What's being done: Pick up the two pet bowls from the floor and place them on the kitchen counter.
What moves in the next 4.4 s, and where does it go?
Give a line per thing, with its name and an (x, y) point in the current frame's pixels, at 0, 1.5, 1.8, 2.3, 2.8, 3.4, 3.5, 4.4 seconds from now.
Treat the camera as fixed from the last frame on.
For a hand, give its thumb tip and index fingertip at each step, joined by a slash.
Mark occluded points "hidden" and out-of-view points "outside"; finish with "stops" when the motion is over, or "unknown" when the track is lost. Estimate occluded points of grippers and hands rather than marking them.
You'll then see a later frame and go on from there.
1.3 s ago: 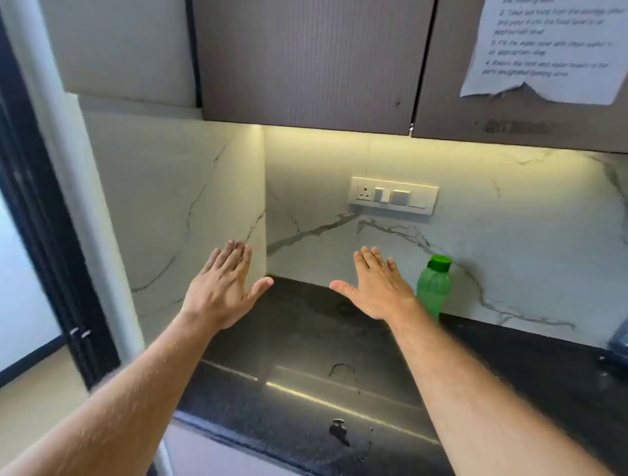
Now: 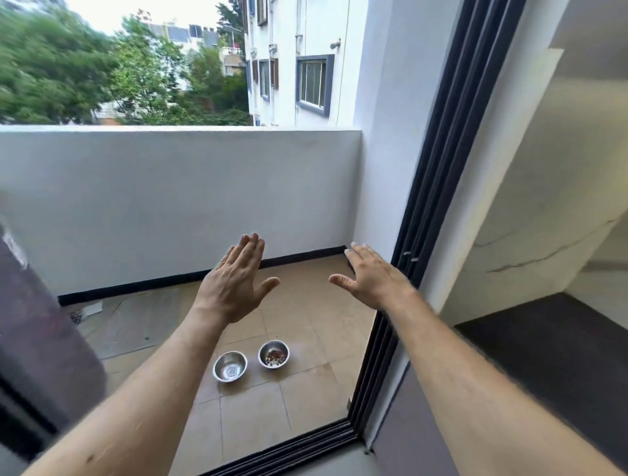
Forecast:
left hand: (276, 276)/(257, 236) (228, 256)/(214, 245) (223, 260)/(211, 248) (226, 275)/(225, 263) (233, 317)/(233, 307) (239, 363)/(238, 354) (240, 365)/(239, 356) (228, 373)/(217, 362)
right hand: (331, 274)/(349, 245) (264, 257)/(273, 251) (259, 261)/(268, 257) (268, 278)/(269, 274) (266, 316)/(267, 315) (267, 349)/(270, 347) (269, 351)/(271, 349) (286, 356)/(294, 353)

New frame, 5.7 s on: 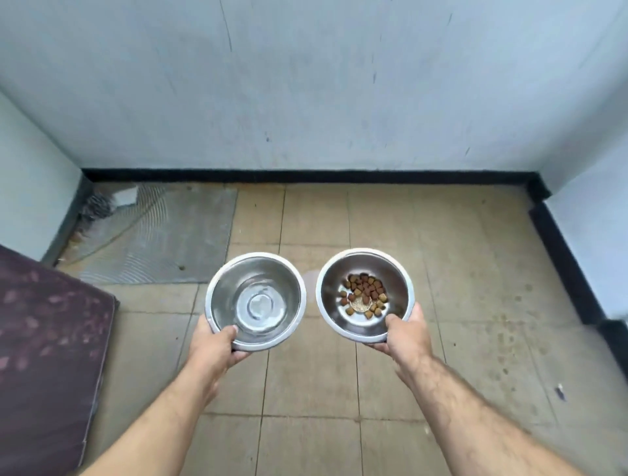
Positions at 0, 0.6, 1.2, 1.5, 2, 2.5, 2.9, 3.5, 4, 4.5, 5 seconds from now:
steel water bowl: (256, 300) (136, 107) hidden hidden hidden hidden hidden hidden hidden hidden hidden
steel bowl with kibble: (365, 294) (421, 81) hidden hidden hidden hidden hidden hidden hidden hidden hidden
left hand: (232, 331)/(229, 312) (52, 180)/(50, 128) unknown
right hand: (387, 322)/(390, 298) (478, 157)/(490, 88) unknown

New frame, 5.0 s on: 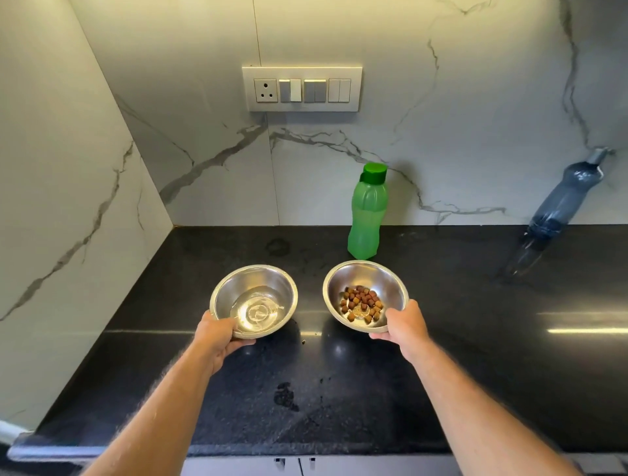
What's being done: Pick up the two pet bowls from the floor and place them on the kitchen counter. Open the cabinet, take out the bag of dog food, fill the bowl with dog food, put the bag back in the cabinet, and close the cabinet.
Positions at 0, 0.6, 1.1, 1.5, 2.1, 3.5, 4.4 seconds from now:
steel water bowl: (254, 301) (256, 306) (256, 306) (256, 309) (254, 309) (236, 281) hidden
steel bowl with kibble: (365, 296) (369, 303) (365, 305) (364, 304) (363, 302) (365, 277) (365, 277)
left hand: (240, 328)/(231, 309) (240, 334)/(234, 317) (237, 330)/(232, 318) (238, 333)/(231, 320) (237, 319)/(230, 325) outside outside
right hand: (389, 315)/(398, 302) (390, 322)/(401, 309) (384, 325)/(396, 311) (382, 327)/(394, 312) (381, 312)/(402, 304) outside outside

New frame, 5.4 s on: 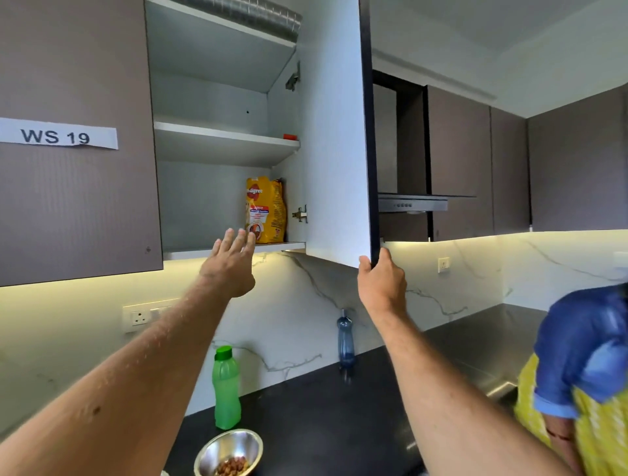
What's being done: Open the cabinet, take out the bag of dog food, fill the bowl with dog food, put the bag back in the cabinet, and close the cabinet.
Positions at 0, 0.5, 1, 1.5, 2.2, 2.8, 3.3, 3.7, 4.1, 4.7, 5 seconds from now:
brown cabinet door with instruction sheet: (339, 130) (355, 132) (354, 218) stops
yellow Pedigree dog food bag: (265, 210) (265, 210) (265, 210) (265, 210) (261, 210) (264, 209) (264, 208) (264, 206) (265, 205) (261, 192) (253, 219)
left hand: (240, 268)/(248, 229) (275, 268)/(282, 231) (259, 261)/(263, 228) (208, 252)/(214, 226) (215, 226)/(211, 214) (222, 236)/(215, 219) (219, 237)/(213, 221) (219, 238)/(213, 221) (218, 235)/(213, 221) (235, 212)/(239, 215) (230, 233)/(238, 229)
right hand: (366, 255)/(374, 258) (407, 257)/(417, 257) (357, 251)/(349, 240) (270, 247)/(266, 231) (254, 235)/(276, 219) (254, 237)/(283, 221) (252, 230)/(289, 212) (254, 230)/(283, 215) (254, 227)/(280, 217) (249, 225)/(273, 205) (245, 255)/(267, 229)

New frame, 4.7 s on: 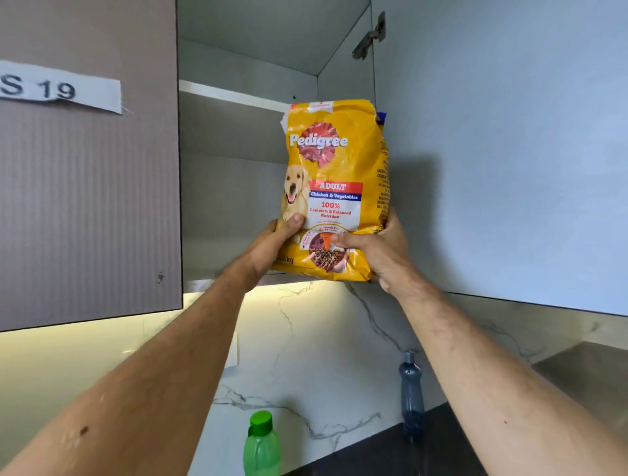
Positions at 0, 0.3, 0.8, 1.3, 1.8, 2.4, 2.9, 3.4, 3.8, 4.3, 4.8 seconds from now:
yellow Pedigree dog food bag: (333, 190) (327, 230) (354, 447) outside outside outside outside outside outside outside outside
left hand: (304, 217)/(302, 224) (305, 251)/(309, 246) outside/(319, 445) outside outside outside outside outside outside outside outside
right hand: (328, 239)/(360, 208) (333, 292)/(358, 246) outside/(380, 433) outside outside outside outside outside outside outside outside

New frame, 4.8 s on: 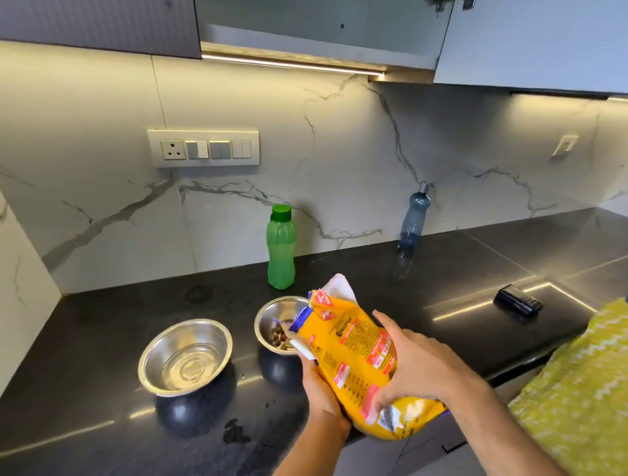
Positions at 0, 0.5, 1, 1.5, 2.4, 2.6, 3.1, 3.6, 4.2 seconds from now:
yellow Pedigree dog food bag: (358, 361) (361, 337) (376, 330) (364, 324) (360, 318) (356, 314) (349, 315) (349, 310) (349, 310)
left hand: (308, 344)/(349, 340) (294, 334)/(327, 332) (298, 340)/(334, 329) (301, 330)/(330, 324) (299, 326)/(329, 314) (300, 326)/(328, 313) (299, 330)/(324, 312) stops
right hand: (367, 419)/(368, 314) (382, 358)/(375, 329) (385, 342)/(381, 322) (375, 329)/(377, 312) (372, 319)/(379, 304) (368, 313)/(372, 297) (369, 315)/(372, 296) (365, 310)/(370, 289) (367, 311)/(368, 291)

